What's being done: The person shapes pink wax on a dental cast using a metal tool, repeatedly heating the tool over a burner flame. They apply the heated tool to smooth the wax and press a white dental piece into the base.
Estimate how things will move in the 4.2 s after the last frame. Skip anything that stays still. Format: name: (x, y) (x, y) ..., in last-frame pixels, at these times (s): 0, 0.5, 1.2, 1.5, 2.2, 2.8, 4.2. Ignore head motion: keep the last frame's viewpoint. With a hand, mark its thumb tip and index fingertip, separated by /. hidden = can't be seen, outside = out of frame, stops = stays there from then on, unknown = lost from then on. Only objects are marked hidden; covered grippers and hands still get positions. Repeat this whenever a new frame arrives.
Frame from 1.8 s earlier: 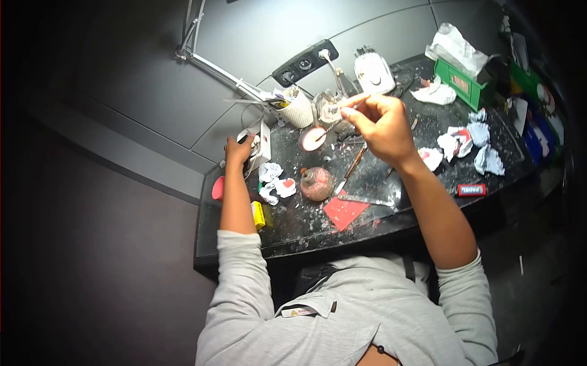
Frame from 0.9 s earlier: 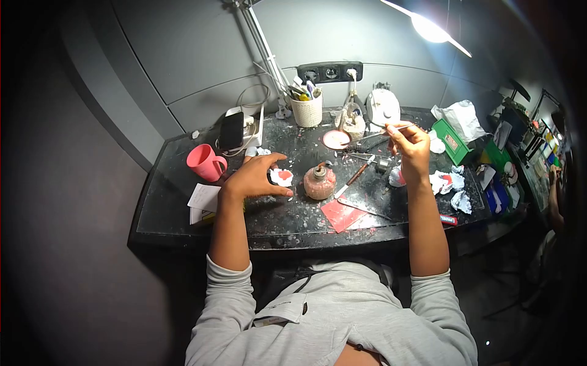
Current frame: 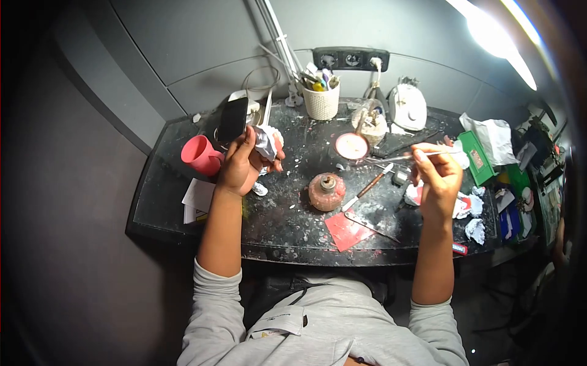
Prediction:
white dental cast with pink wax: (268, 143) (257, 140) (309, 156) (316, 162) (319, 169) (298, 156) (309, 159)
thin metal wax tool: (413, 156) (406, 163) (417, 164) (422, 166) stops
left hand: (250, 125)/(274, 140) (235, 122)/(263, 133) (307, 158)/(307, 145) (316, 163)/(320, 157) (319, 173)/(317, 158) (287, 136)/(303, 148) (300, 145)/(308, 144)
right hand: (417, 151)/(416, 145) (422, 156)/(418, 147) (428, 160)/(425, 155) (429, 162)/(425, 157) stops

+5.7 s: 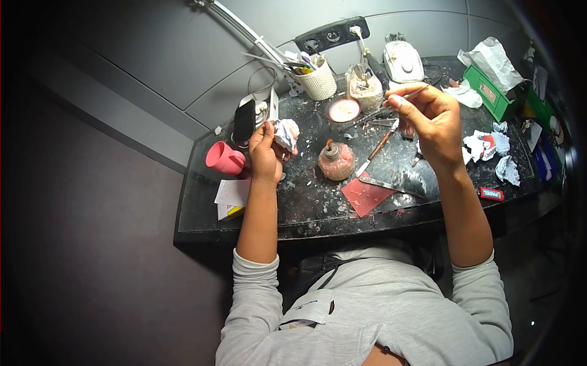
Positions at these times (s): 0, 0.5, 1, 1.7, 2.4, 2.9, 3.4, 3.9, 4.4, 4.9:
white dental cast with pink wax: (286, 135) (301, 130) (315, 136) (280, 135) (282, 139) (274, 140) (273, 133) (263, 118) (258, 127) (257, 158)
thin metal wax tool: (385, 104) (388, 104) (388, 104) (386, 105) (384, 106) (385, 105) (367, 120) (363, 124) (360, 126) (356, 129)
left hand: (266, 119)/(284, 124) (297, 129)/(293, 122) (311, 133)/(308, 125) (257, 118)/(276, 123) (262, 118)/(278, 126) (254, 120)/(268, 131) (249, 120)/(271, 123) (244, 120)/(261, 106) (234, 125)/(254, 113) (231, 158)/(262, 139)
right hand: (394, 98)/(391, 95) (394, 99)/(391, 94) (394, 99)/(391, 94) (393, 97)/(390, 94) (390, 98)/(387, 96) (389, 99)/(387, 96) (369, 118)/(364, 111) (367, 121)/(362, 116) (367, 120)/(362, 116) (365, 124)/(358, 117)

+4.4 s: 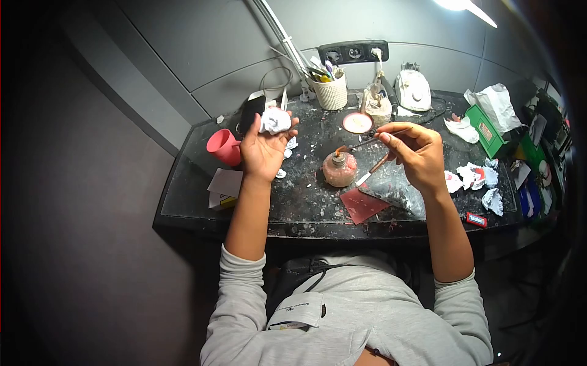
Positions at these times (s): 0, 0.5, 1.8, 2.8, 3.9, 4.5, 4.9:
white dental cast with pink wax: (275, 121) (271, 149) (310, 175) stops
thin metal wax tool: (377, 138) (374, 140) (371, 149) (357, 163) (354, 162) (356, 163) (365, 157)
left hand: (252, 113)/(274, 107) (246, 144)/(280, 133) (329, 186)/(305, 155) (333, 192)/(310, 160) (332, 190)/(309, 159) stops
right hand: (384, 134)/(379, 130) (382, 137)/(377, 130) (380, 146)/(376, 138) (373, 162)/(366, 153) (369, 158)/(365, 151) (369, 156)/(365, 151) (375, 150)/(370, 145)

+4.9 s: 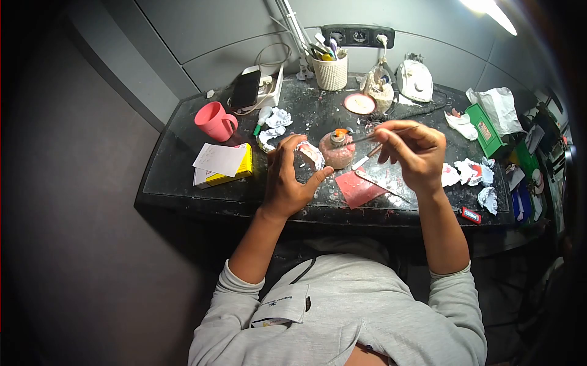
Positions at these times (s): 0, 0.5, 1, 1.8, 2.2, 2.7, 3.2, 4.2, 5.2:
thin metal wax tool: (371, 137) (385, 118) (367, 135) (366, 138) (365, 137) (363, 137) (358, 143) (358, 138) (368, 132)
left hand: (328, 168)/(305, 135) (324, 166)/(306, 129) (330, 175)/(315, 134) (333, 181)/(319, 138) (332, 184)/(318, 139) (327, 188)/(316, 140) (325, 186)/(313, 140) (335, 185)/(307, 143) (334, 187)/(306, 144)
right hand: (383, 131)/(379, 125) (395, 114)/(390, 110) (388, 129)/(382, 120) (386, 132)/(381, 123) (389, 130)/(384, 122) (385, 137)/(379, 127) (385, 144)/(378, 135) (384, 123)/(375, 124) (394, 120)/(385, 121)

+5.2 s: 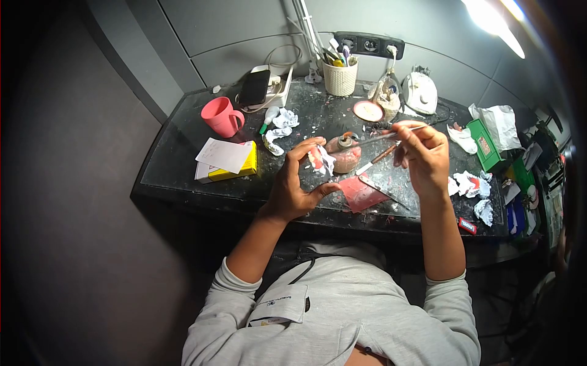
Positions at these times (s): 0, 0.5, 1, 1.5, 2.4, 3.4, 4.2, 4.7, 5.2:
thin metal wax tool: (378, 138) (372, 141) (369, 141) (368, 142) (366, 144) (385, 128) (390, 126) (391, 127) (377, 141)
left hand: (341, 190)/(316, 145) (341, 183)/(316, 143) (341, 187)/(317, 144) (342, 187)/(318, 147) (341, 186)/(317, 145) (343, 189)/(319, 146) (335, 175)/(318, 142) (335, 175)/(321, 143) unknown
right hand: (403, 129)/(395, 129) (395, 129)/(387, 129) (391, 130)/(383, 130) (391, 131)/(382, 132) (388, 131)/(381, 131) (402, 120)/(397, 120) (406, 119)/(401, 118) (406, 119)/(401, 119) (395, 135)/(391, 129)

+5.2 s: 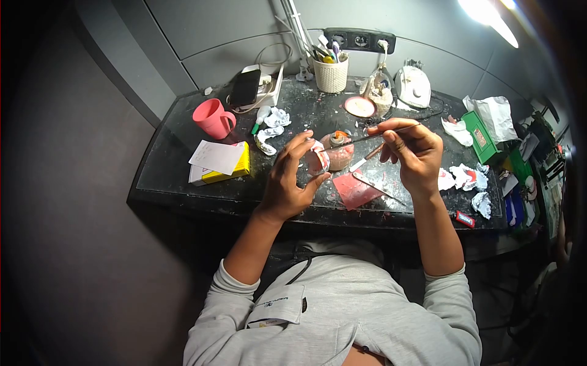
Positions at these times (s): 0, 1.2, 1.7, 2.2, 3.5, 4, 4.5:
white dental cast with pink wax: hidden (318, 158) (317, 158) (289, 150) (295, 156) stops
thin metal wax tool: (369, 137) (366, 139) (366, 139) (383, 124) (357, 143) (355, 147) (350, 157)
right hand: (386, 130)/(382, 125) (383, 134)/(379, 127) (383, 134)/(379, 128) (394, 120)/(389, 114) (378, 142)/(372, 132) (372, 153)/(366, 141) (361, 168)/(357, 154)

